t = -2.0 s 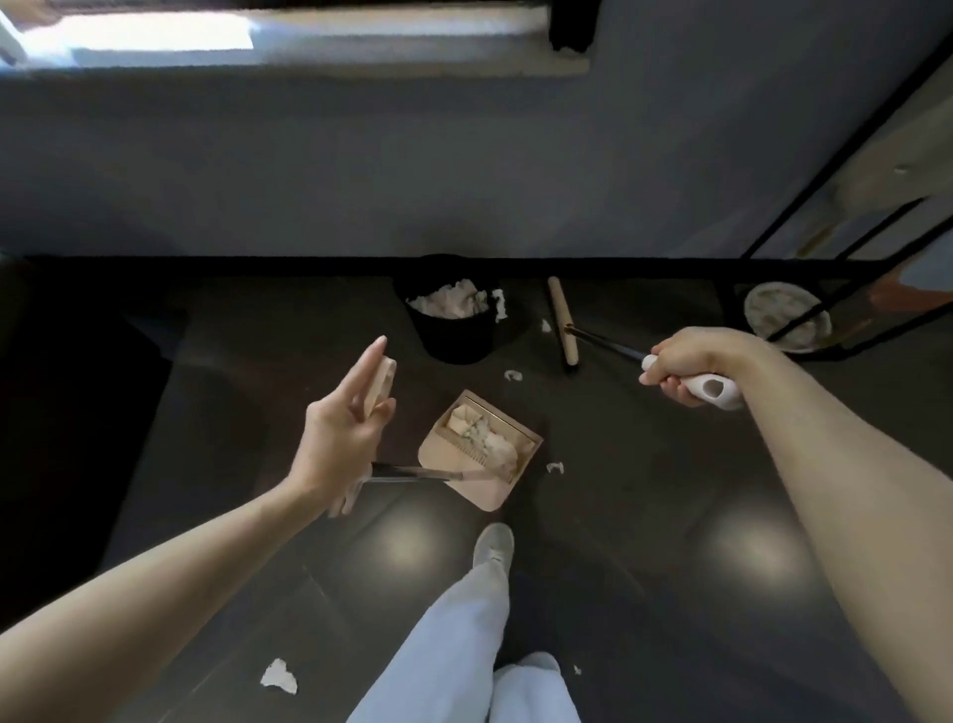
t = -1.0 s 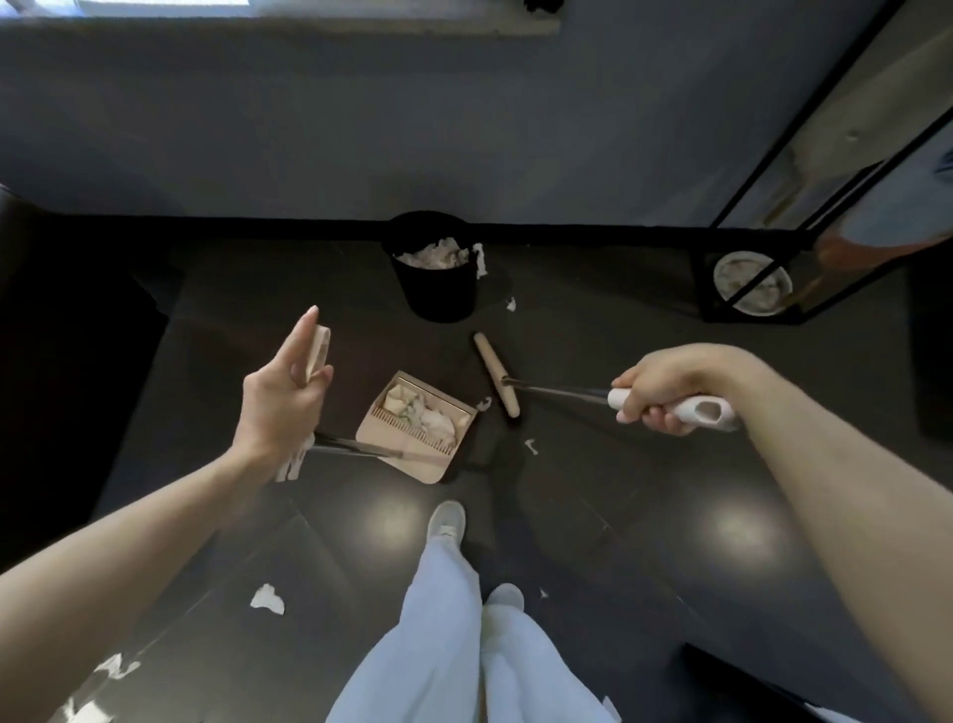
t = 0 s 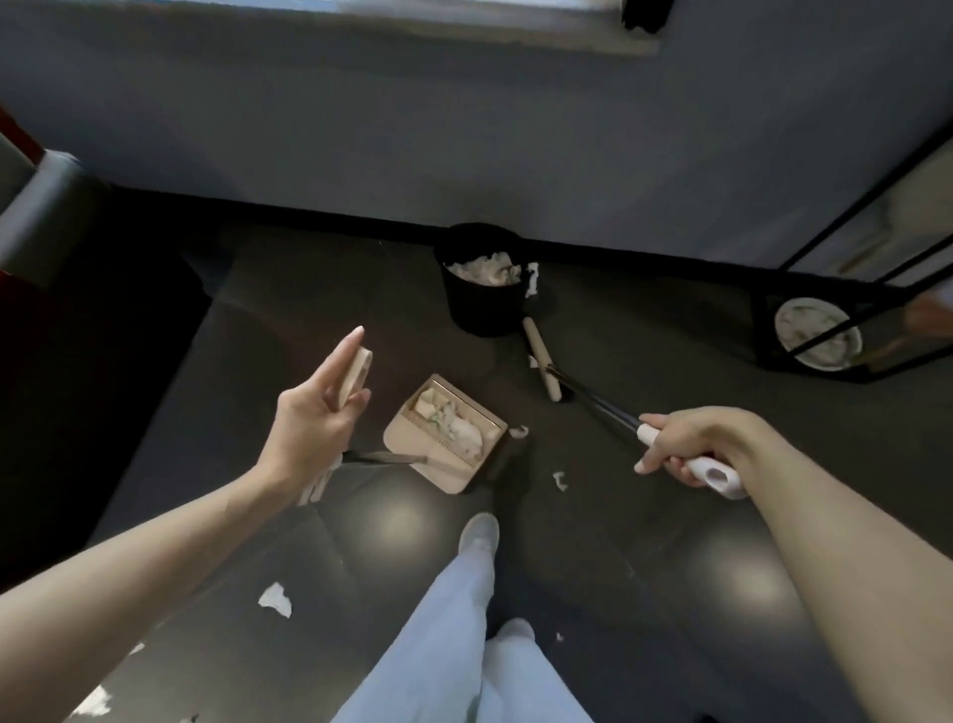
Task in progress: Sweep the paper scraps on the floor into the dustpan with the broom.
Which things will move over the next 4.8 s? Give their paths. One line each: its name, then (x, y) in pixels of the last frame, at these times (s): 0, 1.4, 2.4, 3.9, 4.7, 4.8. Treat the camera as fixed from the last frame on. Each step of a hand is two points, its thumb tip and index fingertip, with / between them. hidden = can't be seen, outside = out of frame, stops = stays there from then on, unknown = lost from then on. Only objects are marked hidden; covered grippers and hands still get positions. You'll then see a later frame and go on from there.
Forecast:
broom with metal shaft and white grip: (608, 408) outside outside outside outside outside
beige long-handled dustpan: (436, 441) outside outside outside outside outside
left hand: (363, 392)/(358, 326) outside outside outside outside outside
right hand: (650, 469)/(640, 417) outside outside outside unknown

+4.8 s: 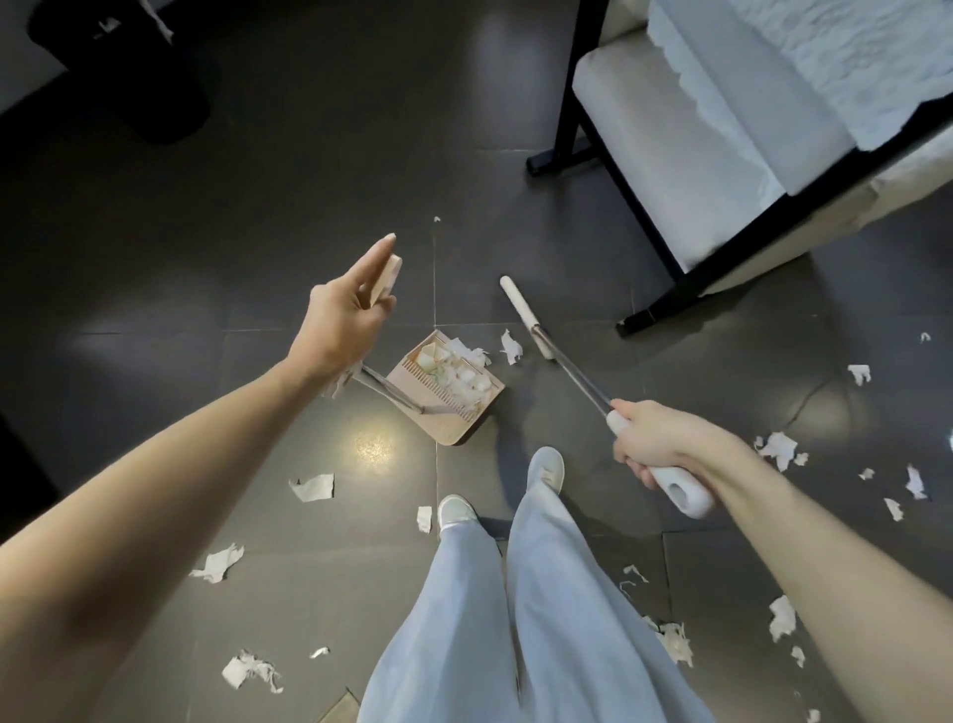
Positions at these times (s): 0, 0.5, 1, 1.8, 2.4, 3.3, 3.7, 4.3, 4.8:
broom with metal shaft and white grip: (581, 380) (549, 358) (525, 129) (490, 132) outside outside outside outside outside
beige long-handled dustpan: (438, 394) (436, 372) (416, 200) (405, 149) outside outside outside outside outside
left hand: (386, 293)/(385, 231) (359, 277)/(347, 217) (328, 133)/(299, 70) (304, 60)/(284, 4) outside outside outside outside outside
right hand: (632, 456)/(611, 411) (608, 401)/(579, 356) (576, 158)/(553, 136) (576, 129)/(532, 129) outside outside outside outside outside

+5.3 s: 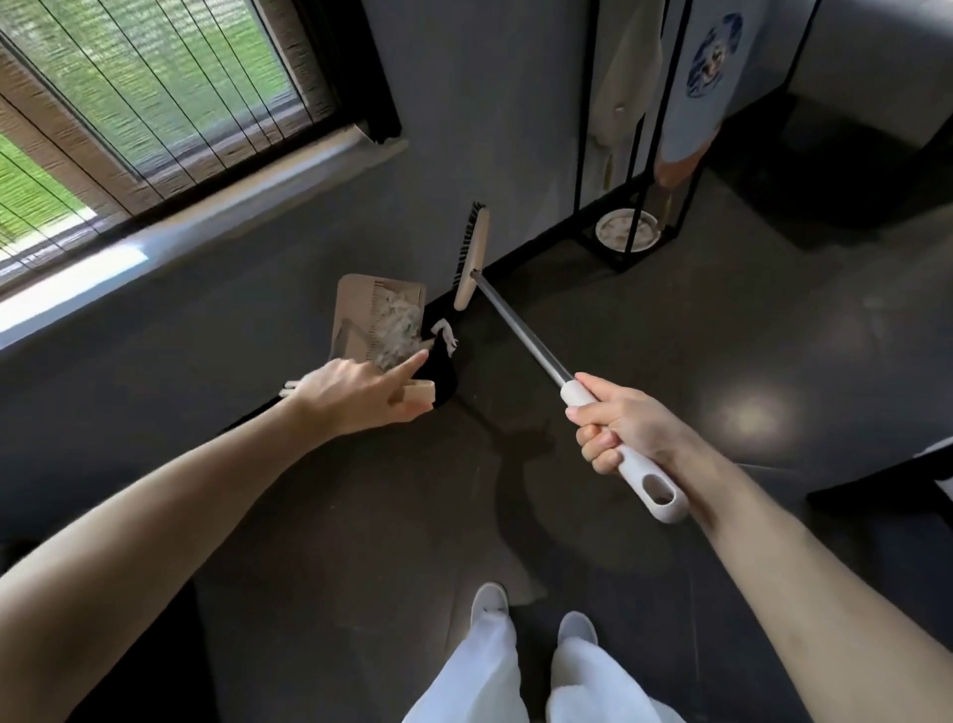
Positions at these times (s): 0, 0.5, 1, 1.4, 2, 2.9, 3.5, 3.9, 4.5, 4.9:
broom with metal shaft and white grip: (536, 346) (541, 341) (547, 365) (546, 377) (548, 374) outside hidden hidden hidden hidden
beige long-handled dustpan: (372, 325) (374, 298) (366, 301) (391, 338) (374, 360) outside hidden hidden hidden hidden
left hand: (428, 400)/(431, 338) (419, 447)/(440, 382) (388, 493)/(418, 431) (444, 503)/(459, 444) (364, 303)/(338, 251) outside unknown
right hand: (563, 414)/(567, 372) (566, 409)/(570, 368) (568, 422)/(569, 387) (569, 436)/(570, 399) (574, 435)/(580, 397) outside unknown

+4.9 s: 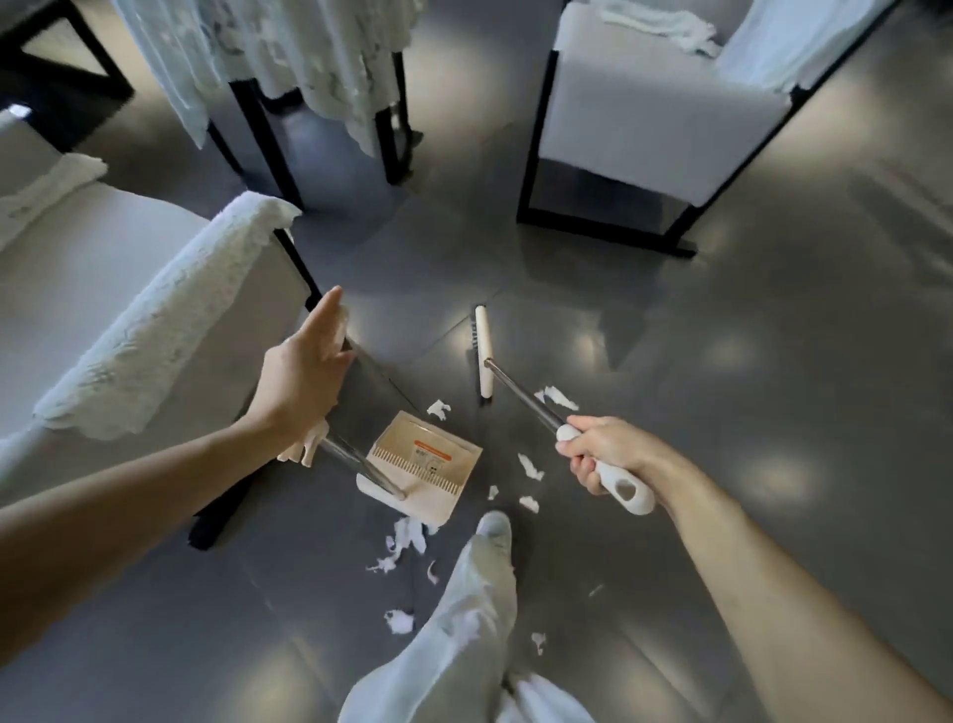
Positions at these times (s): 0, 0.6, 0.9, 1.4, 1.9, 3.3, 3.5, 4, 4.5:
broom with metal shaft and white grip: (536, 405) (571, 283) (635, 341) (790, 357) (815, 360) (745, 441) (779, 456) (800, 433) (553, 419)
beige long-handled dustpan: (414, 473) (549, 352) (671, 409) (888, 531) (913, 482) (908, 546) (893, 546) (864, 556) (676, 519)
left hand: (345, 347)/(335, 282) (470, 328)/(445, 267) (601, 422)/(559, 372) (820, 568)/(793, 545) (855, 504)/(827, 481) (892, 624)/(871, 647) (873, 625)/(845, 651) (830, 622)/(804, 648) (649, 614)/(615, 661)
right hand: (559, 451)/(559, 426) (614, 320)/(604, 310) (705, 339)/(657, 342) (857, 349)/(816, 353) (884, 360)/(858, 362) (797, 406)/(745, 412) (848, 403)/(783, 423) (872, 378)/(807, 399) (593, 371)/(581, 385)

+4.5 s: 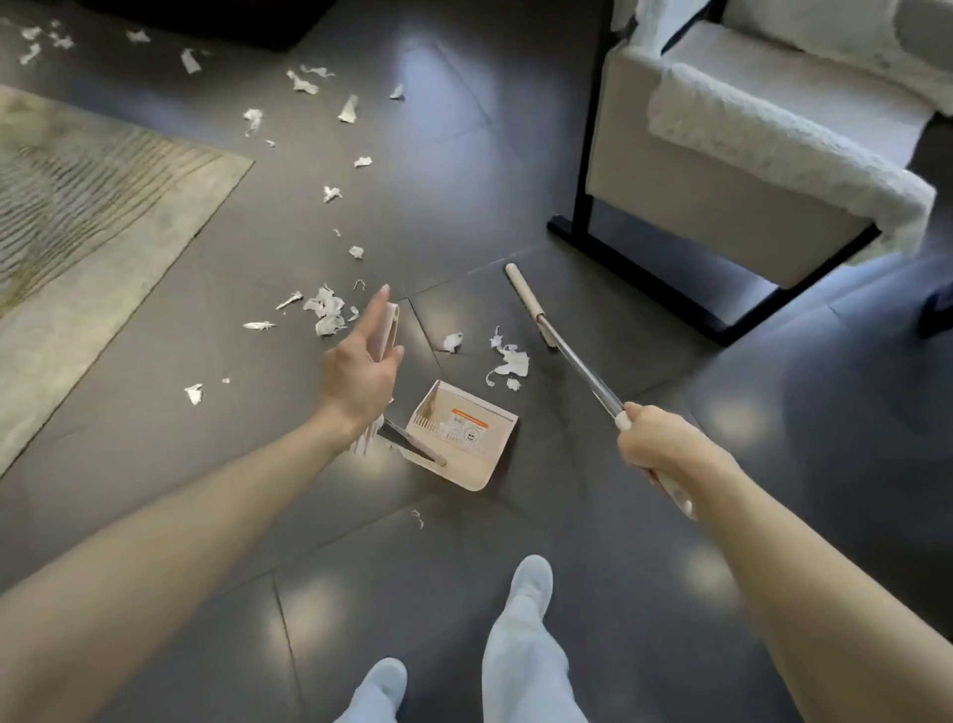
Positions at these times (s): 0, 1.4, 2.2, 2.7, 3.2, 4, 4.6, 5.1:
broom with metal shaft and white grip: (591, 377) (430, 401) (436, 671) outside (283, 660) (193, 446) (243, 212) (293, 157)
beige long-handled dustpan: (453, 438) (341, 584) outside outside outside (118, 531) (136, 309) (202, 215)
left hand: (395, 347)/(381, 282) (226, 573)/(177, 505) outside outside outside outside (40, 274)/outside (95, 191)/(51, 157)
right hand: (641, 442)/(625, 434) (506, 433)/(489, 426) outside/(509, 687) outside (381, 709)/(340, 656) (259, 443)/(242, 454) (291, 237)/(288, 242) (332, 158)/(327, 170)

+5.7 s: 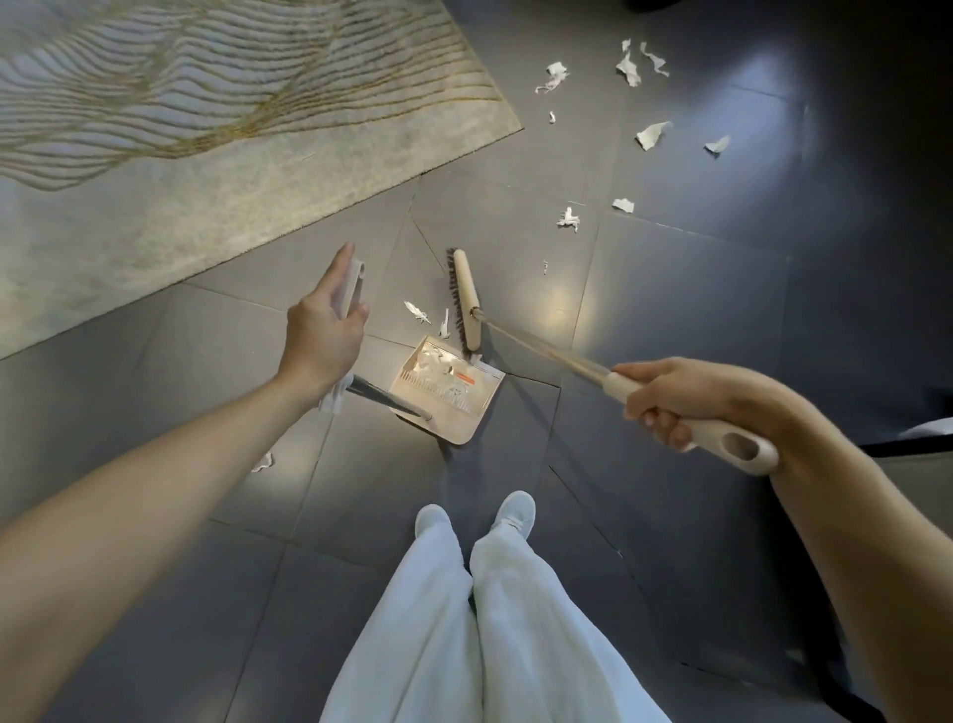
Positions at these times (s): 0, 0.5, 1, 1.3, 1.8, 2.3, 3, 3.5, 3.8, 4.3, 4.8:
broom with metal shaft and white grip: (566, 356) (453, 341) (486, 355) (487, 402) (522, 383) (702, 166) (714, 130) (676, 155) (730, 93) outside outside
beige long-handled dustpan: (442, 397) (362, 387) (345, 402) (347, 408) (381, 381) (544, 212) (591, 122) (582, 99) (616, 57) outside outside
left hand: (362, 302)/(343, 243) (281, 297)/(250, 239) (278, 317)/(260, 253) (273, 320)/(259, 257) (317, 299)/(306, 237) (490, 125)/(491, 59) (544, 58)/(547, 3) (581, 2)/outside outside outside outside
right hand: (627, 413)/(595, 383) (504, 391)/(478, 353) (552, 412)/(518, 383) (528, 483)/(516, 426) (592, 464)/(571, 404) (742, 219)/(726, 206) (741, 173)/(735, 172) (740, 193)/(707, 176) (795, 139)/(773, 121) (917, 18)/(900, 21) outside

